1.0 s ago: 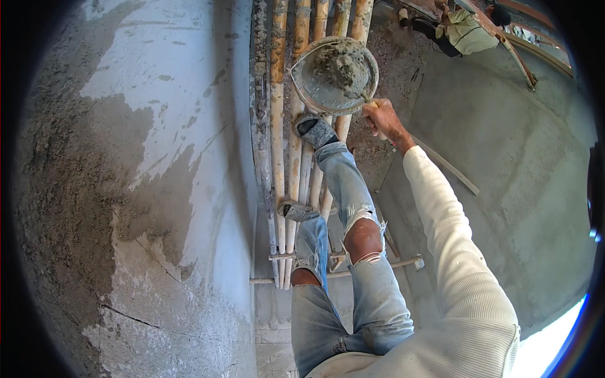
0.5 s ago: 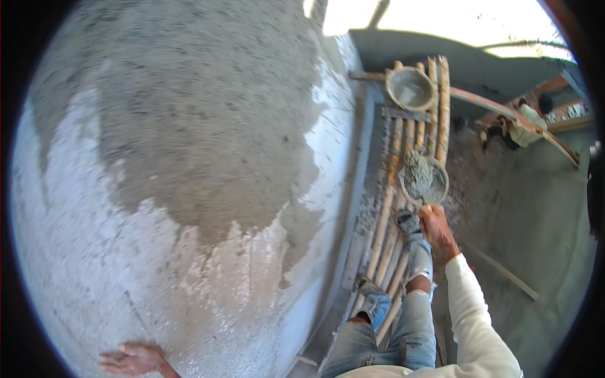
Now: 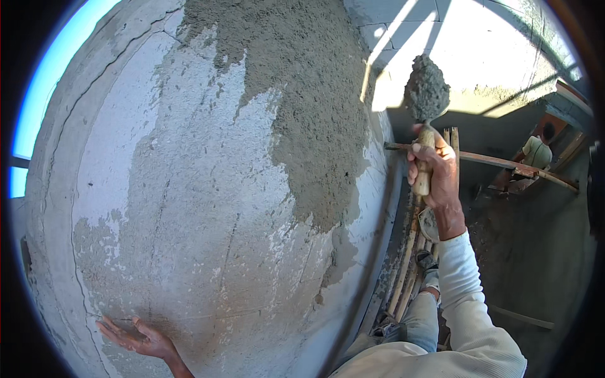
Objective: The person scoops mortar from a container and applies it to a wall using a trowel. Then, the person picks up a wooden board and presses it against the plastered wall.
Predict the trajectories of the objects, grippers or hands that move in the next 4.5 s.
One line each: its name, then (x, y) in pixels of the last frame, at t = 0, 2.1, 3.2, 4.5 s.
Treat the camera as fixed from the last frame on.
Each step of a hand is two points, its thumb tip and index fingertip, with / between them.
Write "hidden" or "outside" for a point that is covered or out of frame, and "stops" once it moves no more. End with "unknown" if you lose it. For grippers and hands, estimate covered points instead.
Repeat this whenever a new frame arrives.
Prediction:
wooden-handled steel trowel: (426, 113) (423, 181) (446, 237) (421, 202)
left hand: (131, 317)/(103, 316) (192, 269)/(159, 254) (180, 261)/(141, 247) (170, 251)/(138, 244)
right hand: (417, 146)/(414, 129) (430, 198)/(421, 194) (447, 256)/(447, 255) (423, 212)/(420, 215)

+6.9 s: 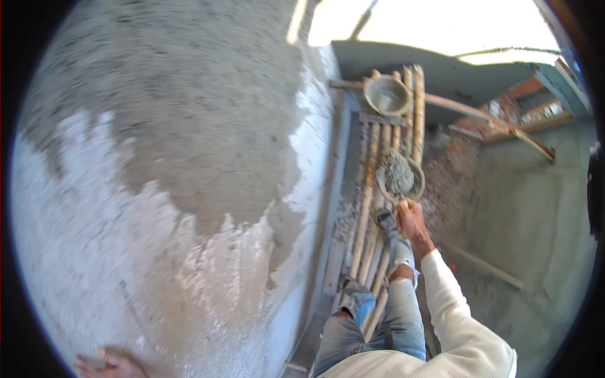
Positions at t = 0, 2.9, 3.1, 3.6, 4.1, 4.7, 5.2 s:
wooden-handled steel trowel: (400, 189) (392, 192) (388, 189) hidden (337, 303) (419, 219) (431, 177)
right hand: (399, 205)/(398, 213) (395, 206)/(391, 210) (401, 218)/(384, 209) unknown

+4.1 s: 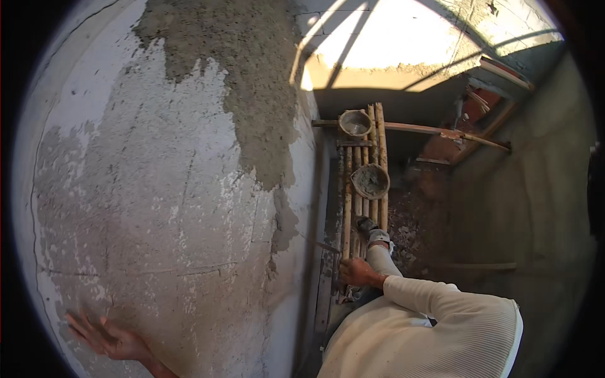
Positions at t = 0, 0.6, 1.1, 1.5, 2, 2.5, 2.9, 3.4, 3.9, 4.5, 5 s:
wooden-handled steel trowel: (337, 253) (391, 198) (398, 176) (384, 179) (400, 189) (398, 184) (367, 196) (347, 200) (322, 187) (387, 127) (350, 216)
mortar bucket with wire handle: (371, 181) (371, 181) (371, 181) (371, 181) (375, 181) (366, 177) (346, 183) (332, 188) (316, 221) (309, 253) (330, 222)
left hand: (99, 321)/(79, 310) (340, 278)/(339, 279) (345, 285)/(346, 288) (357, 244)/(355, 247) (375, 197)/(374, 202) (369, 196)/(369, 197) (347, 219)/(346, 223) (334, 224)/(335, 228) (313, 250)/(312, 251) (308, 290)/(302, 290) (329, 260)/(329, 261)
right hand: (342, 273)/(342, 266) (399, 209)/(401, 207) (408, 180)/(407, 177) (391, 179)/(392, 178) (402, 201)/(405, 198) (407, 190)/(408, 187) (386, 198)/(386, 197) (360, 208)/(366, 215) (334, 201)/(332, 204) (371, 132)/(372, 131) (365, 225)/(365, 220)

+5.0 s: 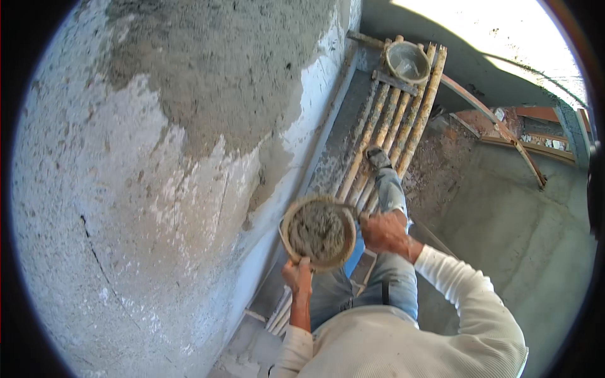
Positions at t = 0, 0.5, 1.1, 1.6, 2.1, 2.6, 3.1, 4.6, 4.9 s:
wooden-handled steel trowel: (350, 210) (346, 216) (462, 131) (299, 200) (338, 43) (307, 77) (293, 154) (416, 130) (397, 154)
mortar bucket with wire handle: (319, 232) (334, 247) (301, 239) (283, 263) (312, 233) (317, 221) (304, 246) (442, 58) (447, 64)
left hand: (306, 258)/(306, 256) (317, 234)/(316, 227) (286, 260)/(280, 253) (284, 291)/(277, 285) (308, 274)/(301, 272) (315, 266)/(309, 263) (296, 274)/(288, 267) (361, 172)/(357, 175) (355, 168)/(354, 168)
right hand: (364, 234)/(367, 224) (353, 236)/(355, 237) (450, 146)/(447, 140) (300, 233)/(303, 230) (326, 55)/(326, 55) (291, 98)/(294, 98) (303, 169)/(294, 170) (426, 162)/(425, 160) (409, 175)/(410, 187)

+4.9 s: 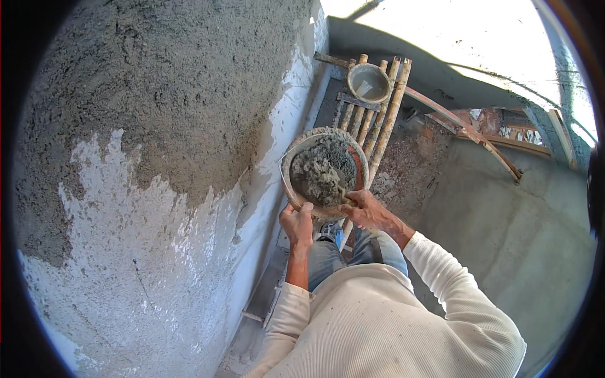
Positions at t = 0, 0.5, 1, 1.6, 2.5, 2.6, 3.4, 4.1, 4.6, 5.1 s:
wooden-handled steel trowel: (337, 191) (365, 125) (304, 58) (335, 184) (318, 161) (322, 151) (293, 90) (339, 143) (309, 184) (348, 92)
mortar bucket with wire handle: (324, 173) (300, 201) (285, 233) (326, 187) (294, 195) (291, 196) (299, 208) (323, 139) (299, 165) (277, 198)
left hand: (308, 202)/(308, 201) (291, 227)/(286, 222) (281, 260)/(276, 257) (307, 212)/(305, 213) (284, 222)/(282, 216) (281, 225)/(278, 219) (297, 233)/(290, 230) (304, 174)/(303, 175) (287, 197)/(285, 192) (269, 224)/(263, 219)
right hand: (344, 207)/(349, 213) (368, 143)/(364, 142) (296, 79)/(295, 83) (353, 204)/(354, 199) (327, 180)/(324, 185) (332, 168)/(327, 171) (298, 110)/(299, 110) (350, 157)/(350, 156) (315, 193)/(321, 202) (358, 113)/(348, 107)

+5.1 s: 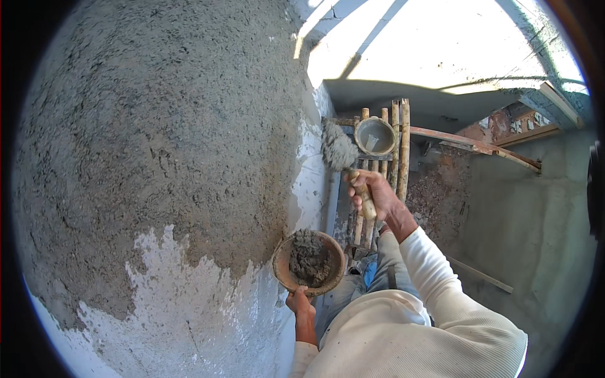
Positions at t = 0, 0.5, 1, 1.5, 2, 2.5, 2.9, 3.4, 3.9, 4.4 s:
wooden-handled steel trowel: (346, 164) (386, 72) (353, 205) (343, 231) (340, 238) (420, 60) (298, 107) (351, 196) (348, 190) (333, 241)
mortar bucket with wire handle: (309, 263) (316, 273) (338, 224) (338, 214) (328, 231) (315, 269) (322, 260) (337, 200) (326, 209) (315, 234)
left hand: (305, 286)/(299, 283) (313, 294)/(309, 294) (327, 250)/(325, 250) (324, 246)/(322, 246) (322, 258)/(320, 254) (311, 294)/(306, 292) (323, 287)/(318, 287) (322, 225)/(320, 229) (311, 232)/(312, 236) (299, 255)/(299, 258)
right hand: (359, 181)/(350, 177) (360, 79)/(362, 80) (362, 230)/(360, 226) (351, 240)/(355, 245) (348, 248)/(350, 252) (413, 73)/(410, 71) (315, 131)/(314, 128) (369, 208)/(363, 199) (371, 208)/(370, 199) (356, 245)/(353, 241)

